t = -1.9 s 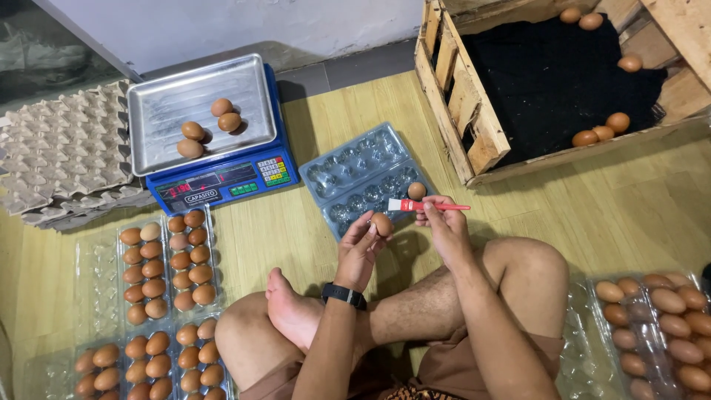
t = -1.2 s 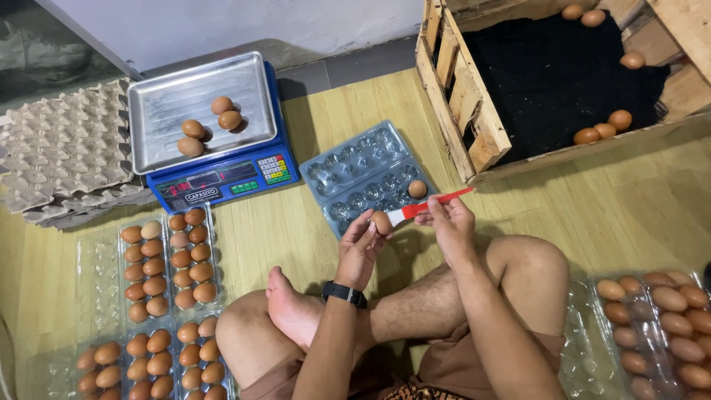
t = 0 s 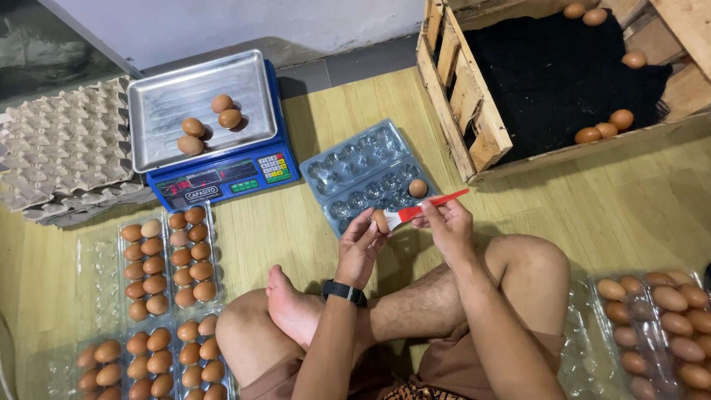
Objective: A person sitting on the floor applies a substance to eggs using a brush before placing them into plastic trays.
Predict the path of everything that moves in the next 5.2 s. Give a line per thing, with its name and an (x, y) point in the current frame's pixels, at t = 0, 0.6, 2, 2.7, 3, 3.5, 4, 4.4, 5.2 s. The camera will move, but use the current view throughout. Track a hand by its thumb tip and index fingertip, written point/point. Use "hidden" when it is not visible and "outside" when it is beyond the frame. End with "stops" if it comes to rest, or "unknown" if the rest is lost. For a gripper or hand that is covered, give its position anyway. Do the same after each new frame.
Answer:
right hand: (426, 203)/(427, 200) (422, 206)/(424, 201) (417, 209)/(420, 204) (420, 208)/(421, 204) (414, 212)/(417, 208) (417, 210)/(420, 205) (418, 209)/(421, 205) stops

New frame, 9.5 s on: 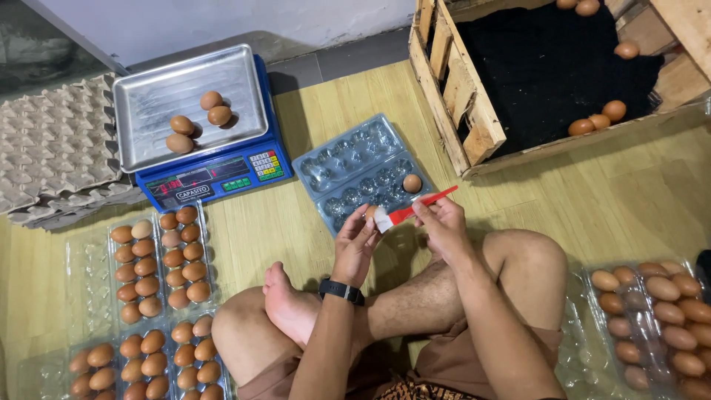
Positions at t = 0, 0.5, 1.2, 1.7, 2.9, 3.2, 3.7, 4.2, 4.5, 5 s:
red brush with white bristles: (412, 209) (411, 210) (421, 201) (424, 200) (421, 199) (418, 202) (416, 204) (414, 205) (412, 207) (420, 200)
right hand: (416, 204)/(417, 201) (412, 205)/(414, 201) (428, 196)/(429, 191) (430, 197)/(430, 194) (427, 195)/(427, 194) (421, 198)/(423, 195) (420, 199)/(421, 197) (417, 201)/(418, 199) (414, 201)/(416, 199) (425, 195)/(425, 194)

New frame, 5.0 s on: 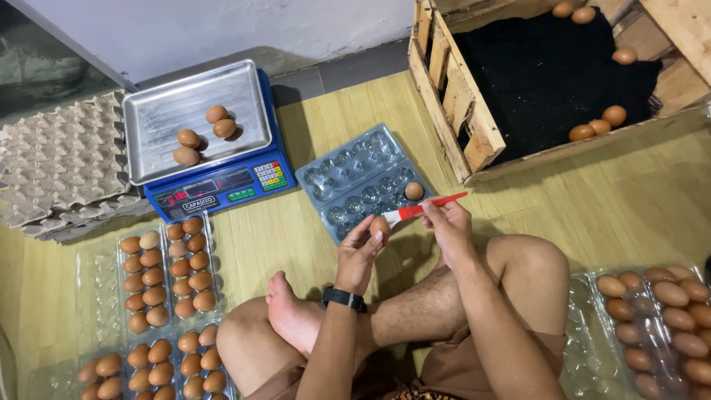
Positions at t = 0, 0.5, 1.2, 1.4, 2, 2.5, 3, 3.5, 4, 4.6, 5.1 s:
red brush with white bristles: (421, 208) (420, 210) (419, 210) (420, 209) (410, 218) (411, 218) (414, 215) (419, 211) (424, 206) (412, 217) (411, 218)
right hand: (426, 203)/(426, 201) (423, 204)/(424, 202) (423, 205)/(425, 202) (423, 205)/(425, 201) (411, 213)/(413, 209) (411, 212)/(414, 209) (416, 210)/(418, 207) (420, 206)/(422, 204) (429, 201)/(429, 200) (414, 212)/(416, 208) (411, 213)/(414, 209)

